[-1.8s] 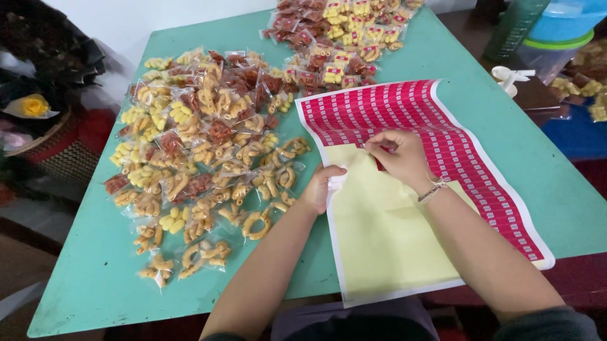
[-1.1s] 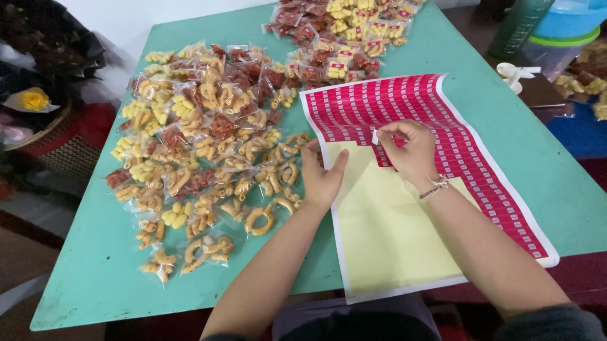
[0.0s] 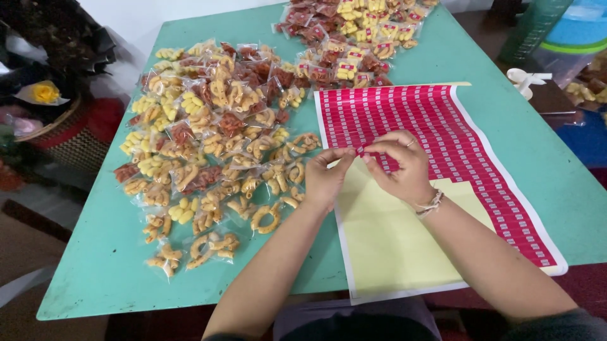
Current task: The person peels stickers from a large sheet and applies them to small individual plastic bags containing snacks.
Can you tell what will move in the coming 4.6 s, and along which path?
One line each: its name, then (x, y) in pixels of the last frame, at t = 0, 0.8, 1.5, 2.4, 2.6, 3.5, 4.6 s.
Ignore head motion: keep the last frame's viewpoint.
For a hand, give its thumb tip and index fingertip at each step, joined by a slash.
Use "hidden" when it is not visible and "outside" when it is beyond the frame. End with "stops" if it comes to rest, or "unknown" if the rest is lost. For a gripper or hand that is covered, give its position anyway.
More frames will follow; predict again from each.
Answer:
small red sticker: (360, 150) (358, 154) (357, 154) (358, 154) (358, 153) (384, 109) (359, 158)
clear bag of tan snacks: hidden hidden hidden (168, 149) (154, 134) (356, 157) (351, 150)
left hand: (353, 150)/(349, 146) (340, 152)/(336, 144) (205, 163)/(191, 156) (175, 145)/(169, 141) (164, 137)/(154, 131) (354, 171)/(346, 152) (365, 167)/(354, 146)
right hand: (365, 155)/(366, 149) (364, 154)/(365, 147) (364, 153)/(365, 148) (364, 154)/(366, 147) (365, 152)/(367, 146) (375, 154)/(392, 112) (367, 158)/(369, 152)

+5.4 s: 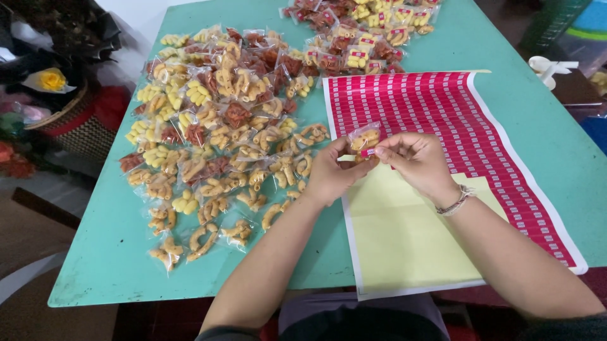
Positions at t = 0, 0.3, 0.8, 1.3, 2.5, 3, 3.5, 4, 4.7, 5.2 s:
left hand: (376, 160)/(365, 143) (369, 153)/(364, 143) (369, 152)/(363, 146) (368, 151)/(363, 149) (367, 151)/(365, 146) (367, 154)/(363, 154) (369, 155)/(364, 157) (365, 152)/(362, 149) (370, 157)/(362, 154) (366, 157)/(359, 151)
right hand: (375, 150)/(379, 147) (375, 150)/(377, 147) (375, 153)/(377, 145) (371, 153)/(375, 144) (374, 150)/(378, 128) (378, 154)/(379, 132) (375, 153)/(373, 143) stops

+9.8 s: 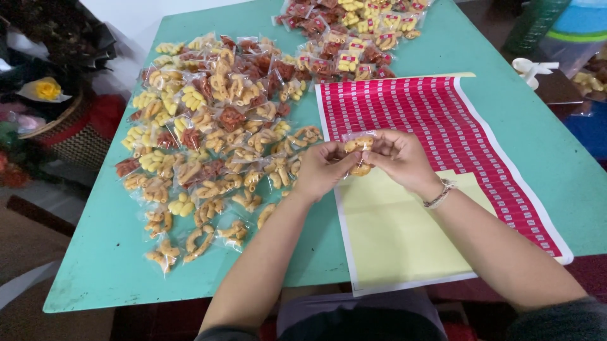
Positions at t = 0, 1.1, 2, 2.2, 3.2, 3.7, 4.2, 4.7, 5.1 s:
small red sticker: (360, 154) (360, 154) (360, 156) (360, 155) (367, 133) (382, 117) (366, 125) (353, 135) (352, 137)
clear bag of tan snacks: (359, 154) (359, 152) (358, 154) (359, 154) (365, 131) (379, 113) (360, 122) (348, 132) (347, 133)
left hand: (358, 155)/(353, 155) (355, 159)/(352, 149) (356, 157)/(350, 156) (357, 156)/(351, 156) (367, 195)/(349, 155) (364, 203)/(344, 164) (363, 149)/(345, 131) (349, 139)/(344, 136) (346, 138)/(343, 135)
right hand: (362, 157)/(363, 136) (360, 164)/(362, 138) (362, 158)/(363, 140) (363, 158)/(364, 141) (368, 145)/(370, 140) (385, 125)/(388, 118) (370, 135)/(369, 125) (360, 140)/(365, 126) (360, 143)/(363, 129)

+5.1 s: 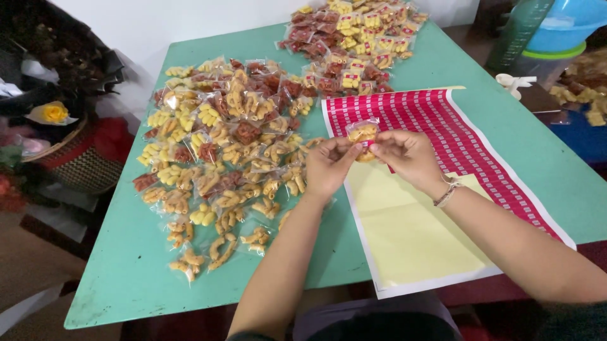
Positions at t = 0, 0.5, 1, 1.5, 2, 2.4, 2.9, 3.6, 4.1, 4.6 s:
large red sticker sheet with yellow backing: (433, 184) (432, 183) (418, 175) stops
small red sticker: (365, 144) (384, 93) (379, 64) hidden hidden hidden hidden hidden hidden hidden
clear bag of tan snacks: (363, 139) (386, 97) (381, 68) (359, 67) (372, 73) stops
clear bag of red-brown snacks: (247, 132) (247, 132) (247, 132) (247, 132) (247, 132) (247, 132) (247, 132) (248, 140) (254, 128) (345, 159)
left hand: (361, 145)/(357, 143) (364, 196)/(353, 183) (361, 200)/(349, 187) (359, 200)/(348, 189) (358, 196)/(350, 189) (350, 202)/(340, 193) (308, 247)/(301, 234) (346, 195)/(335, 182) (357, 192)/(345, 176) (350, 193)/(330, 163)
right hand: (373, 149)/(374, 137) (395, 101)/(397, 92) (394, 71)/(391, 67) (354, 79)/(347, 63) (262, 159)/(250, 157) (246, 164)/(233, 152) (247, 170)/(234, 163) (250, 150)/(242, 133) (263, 131)/(265, 121) (350, 170)/(348, 151)

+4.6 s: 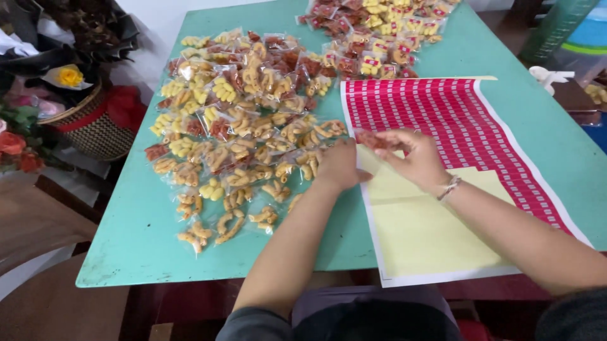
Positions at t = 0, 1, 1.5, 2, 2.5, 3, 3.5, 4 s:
clear bag of red-brown snacks: (371, 141) (355, 165) stops
left hand: (372, 177)/(353, 144) (419, 195)/(400, 159) (416, 194)/(399, 163) (409, 183)/(397, 160) (413, 183)/(400, 154) (405, 173)/(398, 161) (409, 178)/(401, 155) (406, 177)/(400, 170)
right hand: (375, 153)/(375, 133) (422, 130)/(414, 121) (432, 157)/(425, 148) (423, 178)/(421, 152) (419, 174)/(417, 153) (422, 170)/(416, 157) (420, 174)/(415, 157) (422, 174)/(415, 168)

